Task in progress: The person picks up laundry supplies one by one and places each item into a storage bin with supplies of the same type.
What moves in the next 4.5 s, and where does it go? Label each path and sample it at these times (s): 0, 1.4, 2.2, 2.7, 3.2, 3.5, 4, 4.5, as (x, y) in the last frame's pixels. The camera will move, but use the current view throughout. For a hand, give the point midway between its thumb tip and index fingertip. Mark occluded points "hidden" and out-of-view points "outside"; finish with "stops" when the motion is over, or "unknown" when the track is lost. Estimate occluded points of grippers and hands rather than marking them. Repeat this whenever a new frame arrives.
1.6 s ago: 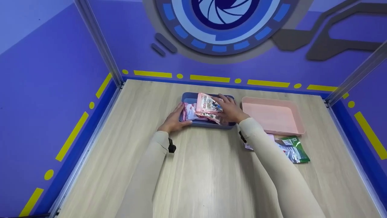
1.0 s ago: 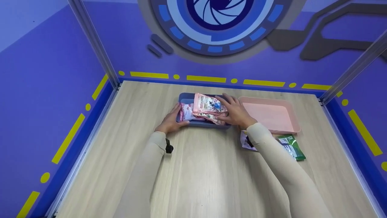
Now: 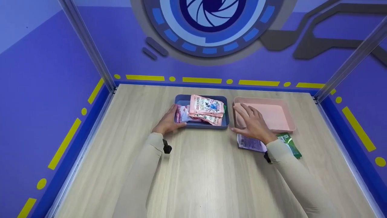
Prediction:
left hand: (183, 116) (222, 116) (237, 118) (242, 119) stops
right hand: (234, 120) (253, 139) (259, 145) (265, 148) (268, 151) (270, 152) stops

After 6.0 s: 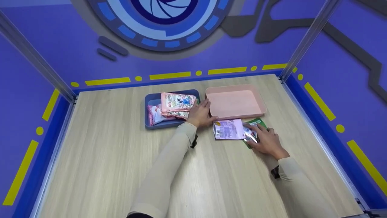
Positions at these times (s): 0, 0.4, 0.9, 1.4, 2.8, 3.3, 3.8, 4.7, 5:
green and silver pouch: (255, 132) (254, 132) (254, 132) (255, 130) (260, 130) (261, 129) (263, 127) (264, 123) (264, 121)
right hand: (248, 135) (252, 134) (255, 133) (258, 132) (263, 132) (265, 131) (266, 129) (266, 126) (266, 124)

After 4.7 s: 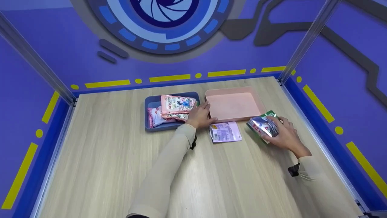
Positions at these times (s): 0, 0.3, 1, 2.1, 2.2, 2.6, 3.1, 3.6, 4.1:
green and silver pouch: (264, 125) (264, 123) (262, 118) (257, 110) (257, 110) (255, 108) (252, 105) (247, 102) (247, 101)
right hand: (266, 128) (266, 126) (265, 120) (260, 113) (259, 112) (258, 110) (254, 107) (250, 104) (249, 102)

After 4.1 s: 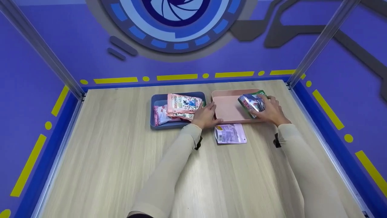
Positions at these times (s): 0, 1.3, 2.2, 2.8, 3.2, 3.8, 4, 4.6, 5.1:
green and silver pouch: (253, 103) (247, 103) (244, 105) stops
right hand: (255, 105) (251, 104) (247, 104) (246, 106) stops

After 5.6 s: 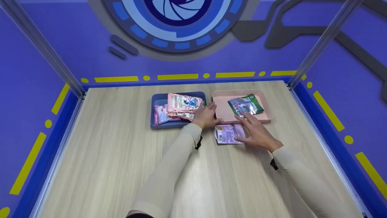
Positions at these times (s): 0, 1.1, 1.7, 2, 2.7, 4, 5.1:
right hand: (237, 130) (229, 137) (228, 139) (227, 140) (226, 142) stops

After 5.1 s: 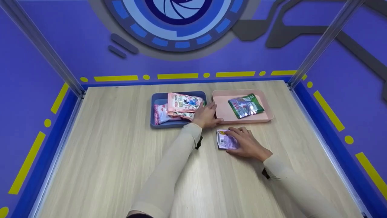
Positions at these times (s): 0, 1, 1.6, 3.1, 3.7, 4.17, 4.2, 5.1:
light purple pouch: (232, 139) (233, 140) (235, 138) (238, 135) (240, 134) (241, 133) (241, 132) (242, 126)
right hand: (227, 143) (229, 143) (230, 142) (235, 139) (236, 138) (237, 136) (237, 136) (239, 129)

